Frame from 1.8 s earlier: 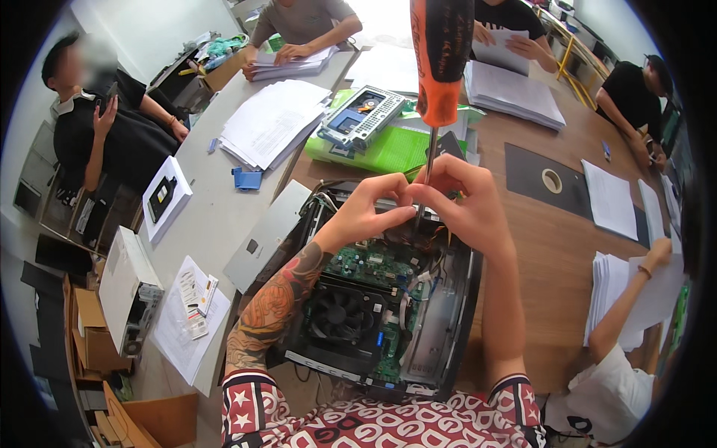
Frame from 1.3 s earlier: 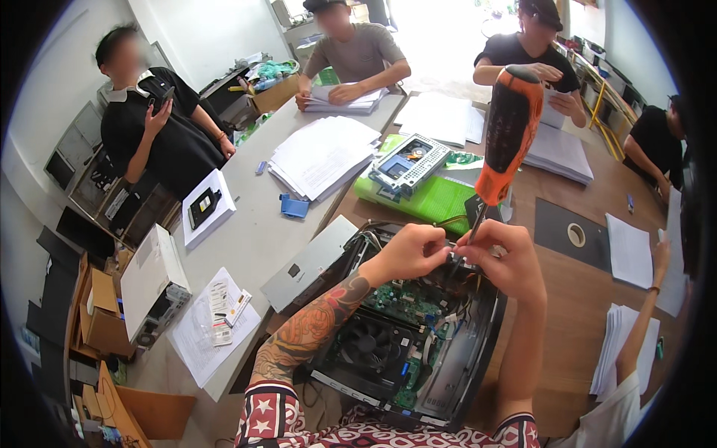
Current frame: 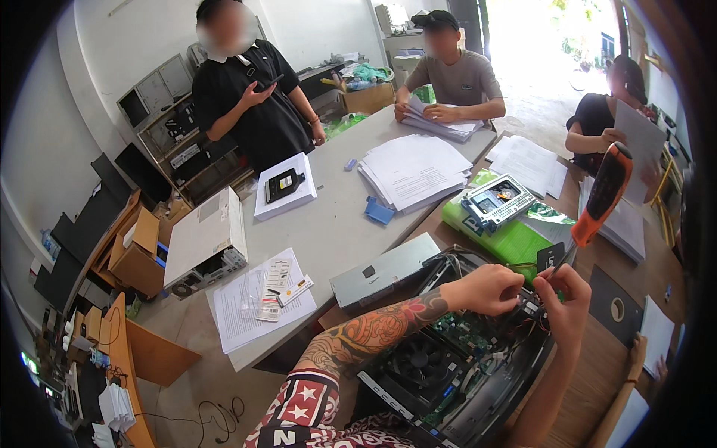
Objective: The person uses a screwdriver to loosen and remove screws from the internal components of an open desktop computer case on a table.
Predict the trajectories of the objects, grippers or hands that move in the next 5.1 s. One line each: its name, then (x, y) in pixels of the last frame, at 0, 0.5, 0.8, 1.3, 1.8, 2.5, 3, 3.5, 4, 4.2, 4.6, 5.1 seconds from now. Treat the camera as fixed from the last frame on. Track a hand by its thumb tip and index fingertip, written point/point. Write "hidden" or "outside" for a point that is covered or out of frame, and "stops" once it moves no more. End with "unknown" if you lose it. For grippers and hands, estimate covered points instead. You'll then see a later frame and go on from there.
orange and black screwdriver: (592, 217) (595, 220) (596, 223) (613, 255) (625, 243) (588, 219) (580, 213) (589, 212) (592, 207) stops
left hand: (515, 303)/(507, 294) (507, 316)/(509, 310) (513, 313)/(523, 313) (516, 318)/(523, 320) (524, 336)/(535, 331) (529, 317)/(535, 309) (516, 312)/(524, 309) (520, 308)/(526, 299) (520, 308)/(526, 304) (521, 311)/(521, 302) (524, 311)/(520, 300) (519, 294)/(517, 288)
right hand: (537, 282)/(544, 284) (540, 281)/(542, 278) (540, 284)/(541, 279) (586, 258)/(615, 197) (623, 272)/(618, 246) (542, 307)/(546, 288) (539, 287)/(547, 285) (542, 287)/(547, 283) (545, 284)/(547, 282) (542, 289)/(543, 282) (542, 284)/(546, 280) (546, 281)/(553, 281)

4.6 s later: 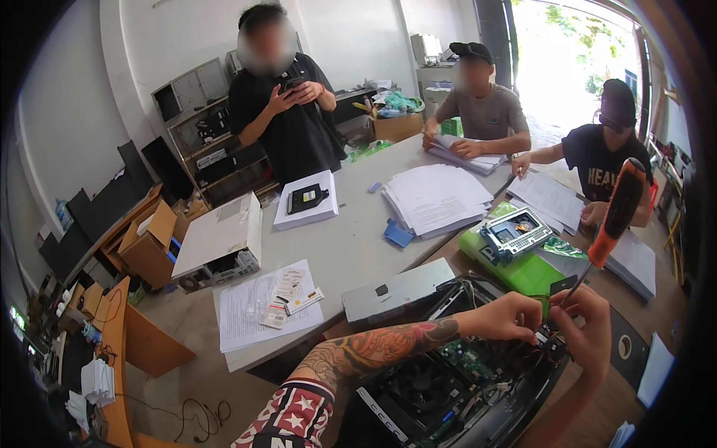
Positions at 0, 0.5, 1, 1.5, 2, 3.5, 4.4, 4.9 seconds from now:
orange and black screwdriver: (607, 239) (610, 235) (611, 235) (621, 243) (617, 232) (609, 240) stops
left hand: (533, 341)/(530, 330) (530, 324)/(528, 318) (523, 341)/(529, 339) (533, 348)/(532, 341) (530, 339)/(526, 331) (523, 351)/(529, 352) (520, 345)/(526, 343) (517, 340)/(524, 341)

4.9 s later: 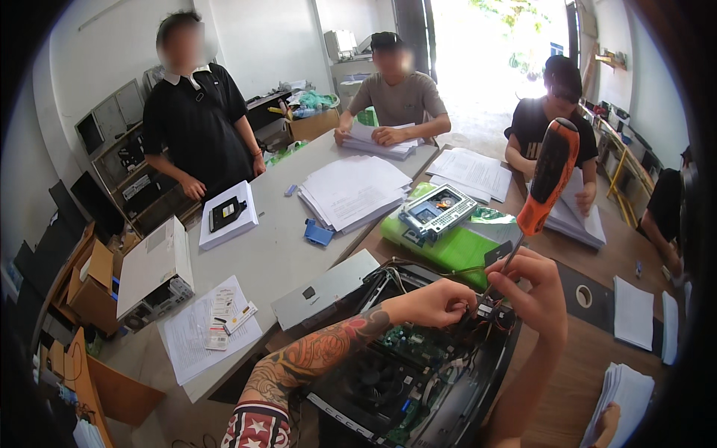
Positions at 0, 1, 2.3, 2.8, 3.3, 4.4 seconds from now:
orange and black screwdriver: (539, 203) (531, 200) (532, 197) (547, 198) (538, 205) (509, 201)
right hand: (492, 278)/(501, 280) (485, 279)/(491, 280) (491, 278)/(494, 276) (501, 261)/(505, 266) (505, 256)/(495, 269) (477, 268)/(487, 265)

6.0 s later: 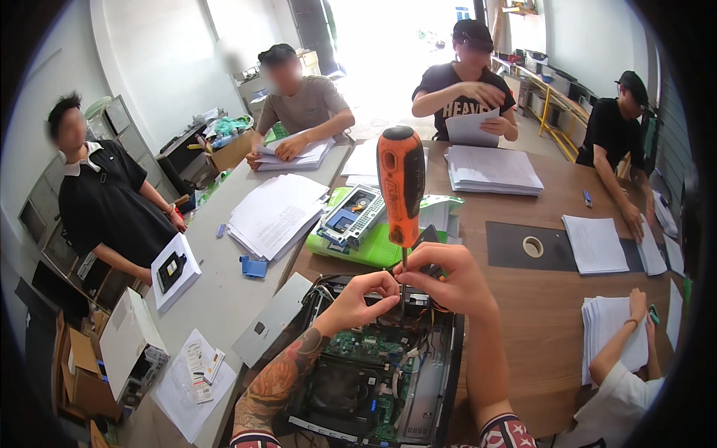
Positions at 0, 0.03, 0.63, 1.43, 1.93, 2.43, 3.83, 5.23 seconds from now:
orange and black screwdriver: (403, 213) (404, 213) (429, 199) (432, 197) (439, 197) (445, 199) (441, 198) (440, 194)
left hand: (397, 301)/(394, 296) (397, 300)/(395, 297) (383, 290)/(383, 296) (379, 291)/(382, 299) (387, 291)/(385, 296) (393, 291)/(389, 294) (397, 310)/(402, 305) (404, 304)/(412, 295)
right hand: (403, 277)/(402, 268) (404, 277)/(402, 268) (411, 273)/(412, 266) (416, 268)/(416, 264) (415, 270)/(422, 264) (416, 271)/(421, 270) (419, 270)/(412, 265) (412, 269)/(429, 265)

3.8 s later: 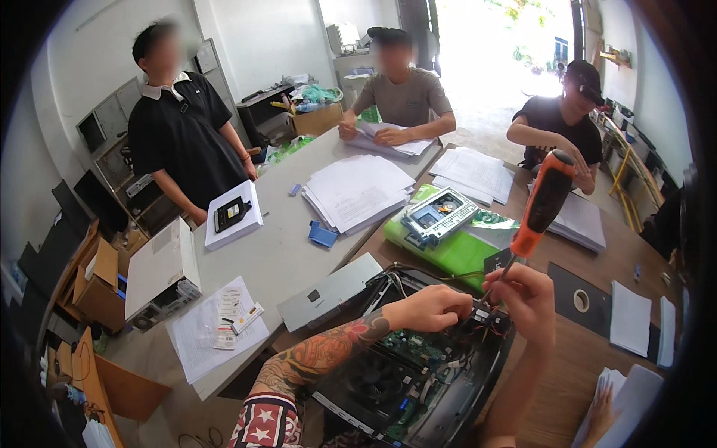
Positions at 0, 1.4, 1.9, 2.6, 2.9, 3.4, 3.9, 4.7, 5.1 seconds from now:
orange and black screwdriver: (533, 226) (533, 221) (545, 219) (529, 221) (532, 229) (515, 231) (519, 233) (514, 224) (510, 232)
left hand: (453, 319)/(459, 316) (461, 315)/(471, 309) (461, 320)/(470, 317) (453, 318)/(469, 308) (452, 319)/(466, 312) (456, 327)/(462, 324) (454, 323)/(462, 325) (454, 298)/(462, 307) (450, 292)/(451, 300)
right hand: (494, 287)/(490, 280) (486, 284)/(502, 285) (491, 285)/(497, 281) (490, 291)/(491, 284) (486, 296)/(492, 288) (485, 292)/(481, 287) (480, 295)/(487, 288) (486, 288)/(480, 281) (479, 293)/(486, 288)

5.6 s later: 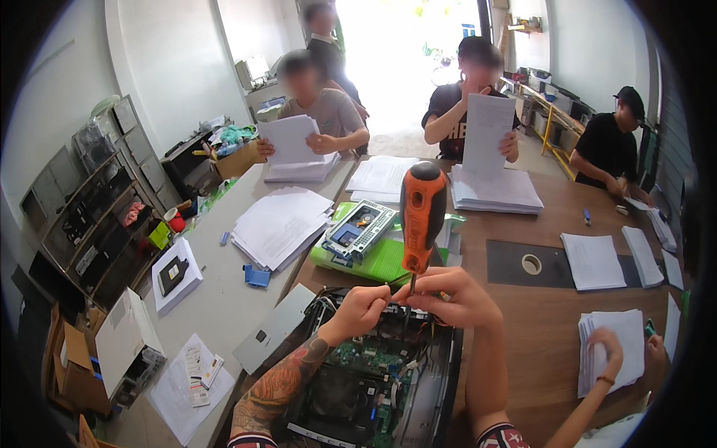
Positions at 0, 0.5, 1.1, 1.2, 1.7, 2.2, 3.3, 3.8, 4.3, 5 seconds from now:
orange and black screwdriver: (419, 241) (416, 232) (413, 240) (413, 237) (413, 237) (404, 234) (407, 230) (394, 235) (414, 232) (415, 231)
left hand: (381, 299)/(386, 302) (391, 307)/(389, 310) (394, 318)/(407, 308) (395, 318)/(408, 306) (398, 322)/(406, 308) (398, 319)/(401, 313) (404, 326)/(400, 322) stops
right hand: (407, 301)/(408, 298) (402, 298)/(417, 293) (409, 301)/(416, 294) (407, 300)/(416, 293) (409, 299)/(415, 293) (408, 297)/(406, 293) (402, 291)/(407, 287) (399, 292)/(392, 287) (408, 294)/(404, 288) (408, 293)/(399, 285)

